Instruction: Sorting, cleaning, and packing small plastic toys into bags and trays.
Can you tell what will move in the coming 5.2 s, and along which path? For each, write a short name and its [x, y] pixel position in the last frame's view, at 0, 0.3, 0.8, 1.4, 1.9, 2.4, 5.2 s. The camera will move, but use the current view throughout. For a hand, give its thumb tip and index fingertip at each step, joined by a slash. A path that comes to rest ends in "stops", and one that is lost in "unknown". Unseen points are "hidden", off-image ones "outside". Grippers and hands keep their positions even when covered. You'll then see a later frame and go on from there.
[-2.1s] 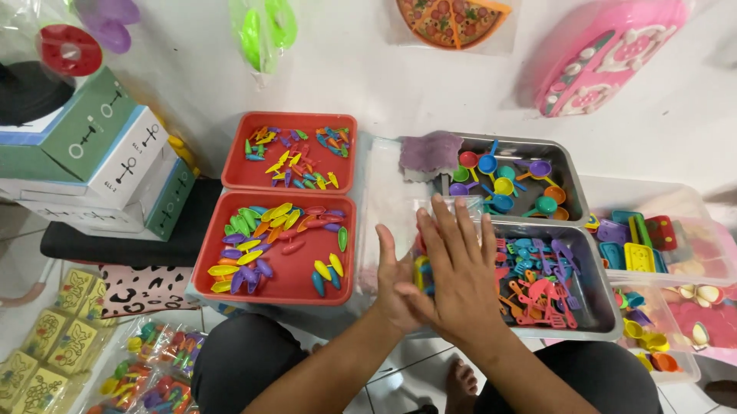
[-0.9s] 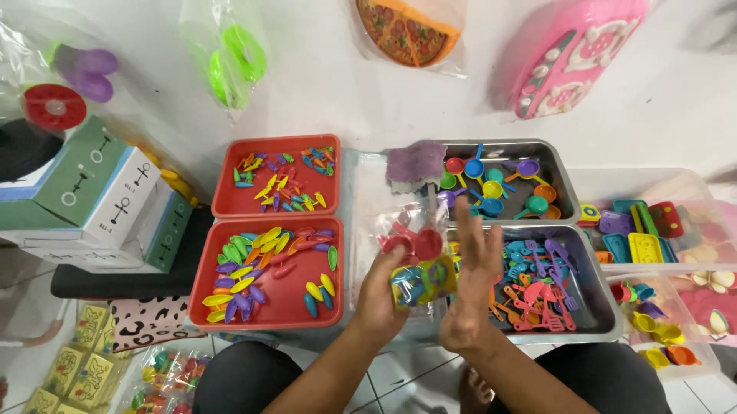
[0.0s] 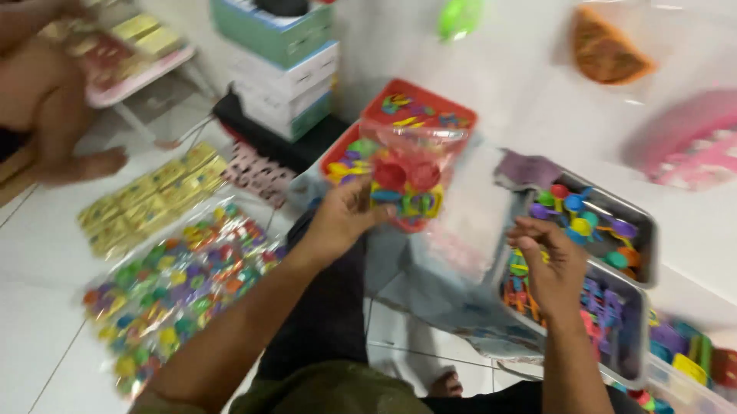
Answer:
clear bag of toy kitchenware with red cups: [408, 175] [150, 169] [53, 289] [158, 294] [175, 293] [128, 336] hidden
left hand: [408, 212]/[398, 191] [164, 209]/[166, 191] [64, 303]/[71, 301] [158, 305]/[151, 307] [179, 303]/[160, 313] [197, 282]/[178, 272] [407, 256]/[409, 225]
right hand: [517, 237]/[517, 221] [375, 262]/[376, 240] [270, 225]/[275, 209] [295, 236]/[296, 228] [294, 238]/[295, 230] [367, 241]/[370, 217] [597, 316]/[603, 310]

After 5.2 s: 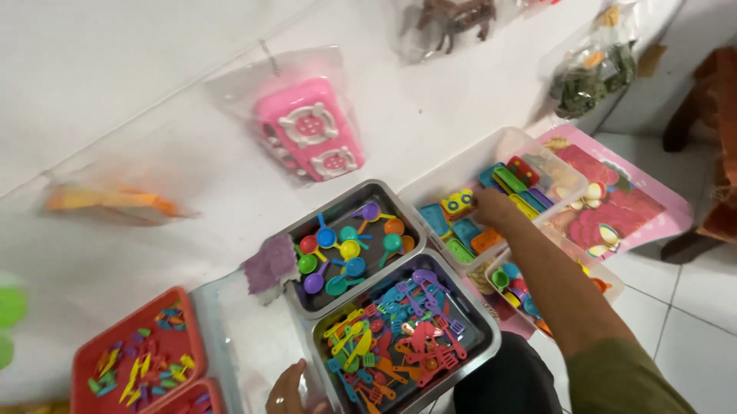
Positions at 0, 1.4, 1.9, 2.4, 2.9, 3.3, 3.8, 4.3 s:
blue toy stove: hidden [194, 389] [216, 395] [224, 378] [248, 392] [267, 403] [212, 385] hidden
purple and grey cleaning cloth: [271, 266] [274, 262] [240, 355] [255, 382] [248, 363] [263, 355] [253, 403] [267, 362]
left hand: [330, 397]/[303, 367] [133, 395]/[170, 342] [170, 394]/[207, 332] [189, 398]/[227, 333] [227, 394]/[276, 357] [234, 386]/[281, 385] [168, 401]/[201, 348] [186, 405]/[225, 337]
right hand: [477, 213]/[475, 203] [287, 256]/[286, 250] [270, 389]/[231, 372] [287, 404]/[253, 394] [286, 402]/[258, 390] [307, 385]/[279, 372] outside [296, 410]/[278, 387]

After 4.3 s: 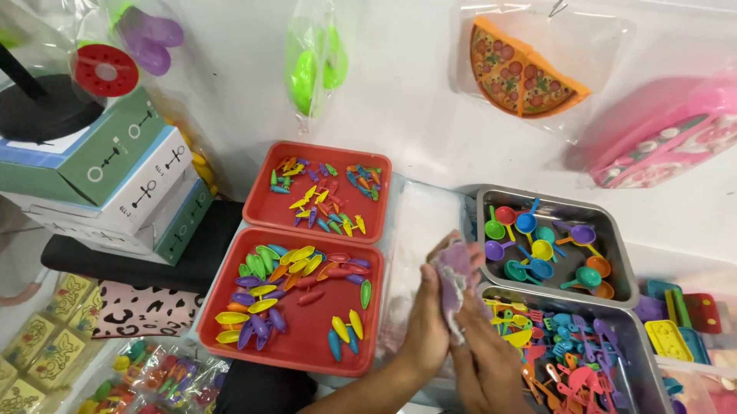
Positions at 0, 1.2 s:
left hand: [418, 266]/[459, 237] [433, 273]/[465, 239]

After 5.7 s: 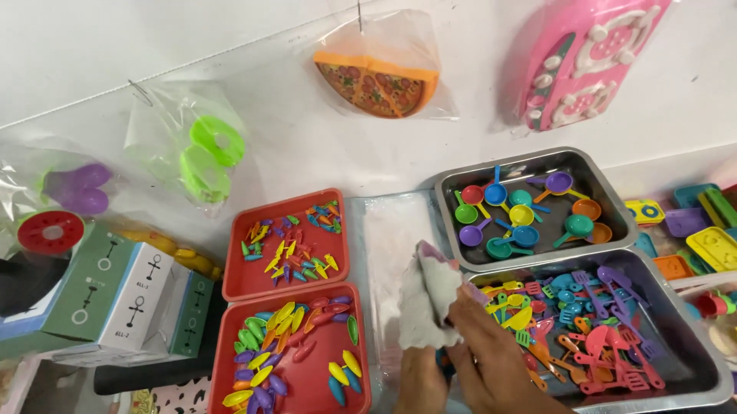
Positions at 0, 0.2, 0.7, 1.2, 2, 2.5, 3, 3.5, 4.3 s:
blue toy stove: hidden [448, 323] [366, 295] [374, 300] [388, 309] [414, 300] [404, 308] [411, 302] [452, 343]
purple and grey cleaning cloth: [430, 299] [427, 317] [401, 336] [440, 315] [482, 297] [453, 289] [453, 296] [435, 325] [488, 358]
left hand: [436, 360]/[427, 371] [430, 350]/[421, 315] [334, 297]/[348, 253] [396, 328]/[435, 281] [355, 284]/[374, 249] [422, 302]/[392, 254] [388, 294]/[387, 244] [384, 293]/[405, 246] [422, 333]/[438, 287]
right hand: [456, 350]/[445, 315] [456, 367]/[441, 330] [430, 360]/[409, 331] [429, 348]/[425, 325] [516, 305]/[497, 285] [438, 344]/[438, 300] [456, 316]/[450, 309] [460, 344]/[437, 316] [482, 372]/[472, 346]

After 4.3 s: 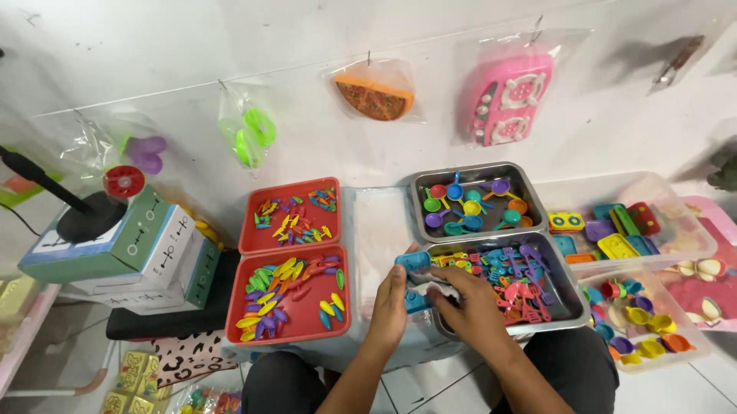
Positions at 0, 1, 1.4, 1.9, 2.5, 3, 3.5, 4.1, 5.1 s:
blue toy stove: [413, 279] [392, 302] [385, 297] [382, 284] [395, 293] [392, 295] [393, 295] [381, 285] [382, 292]
purple and grey cleaning cloth: [435, 284] [408, 303] [392, 299] [392, 304] [419, 289] [406, 291] [405, 294] [403, 310] [394, 324]
left hand: [394, 267]/[408, 244] [367, 288]/[401, 276] [364, 285]/[383, 258] [356, 278]/[383, 255] [375, 286]/[388, 259] [374, 280]/[397, 259] [382, 284]/[396, 260] [361, 281]/[384, 260] [361, 287]/[383, 267]
right hand: [431, 295]/[425, 275] [411, 307]/[403, 296] [394, 295]/[380, 289] [405, 310]/[386, 296] [413, 292]/[409, 287] [419, 290]/[401, 276] [419, 293]/[401, 280] [424, 325]/[397, 293] [411, 337]/[389, 314]

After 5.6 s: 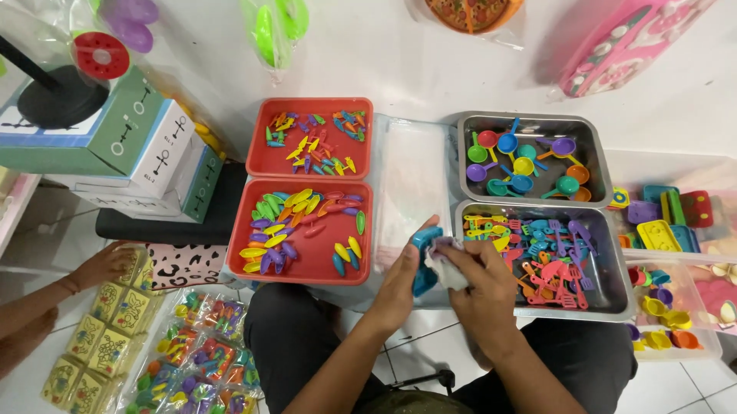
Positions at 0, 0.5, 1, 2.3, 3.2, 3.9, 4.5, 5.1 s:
blue toy stove: [424, 259] [413, 253] [401, 247] [410, 242] [448, 241] [456, 219] [428, 201] [418, 207]
purple and grey cleaning cloth: [447, 262] [449, 270] [429, 253] [402, 284] [498, 247] [491, 256] [499, 260] [464, 262]
left hand: [410, 246]/[435, 222] [413, 253]/[407, 219] [386, 235]/[400, 201] [363, 239]/[415, 205] [465, 231]/[467, 216] [462, 231]/[460, 200] [433, 210]/[417, 171] [457, 257]/[455, 249]
right hand: [456, 282]/[442, 246] [426, 287]/[428, 265] [437, 277]/[428, 247] [416, 300]/[406, 273] [509, 249]/[502, 250] [500, 267]/[496, 252] [515, 256]/[514, 250] [486, 264]/[484, 260]

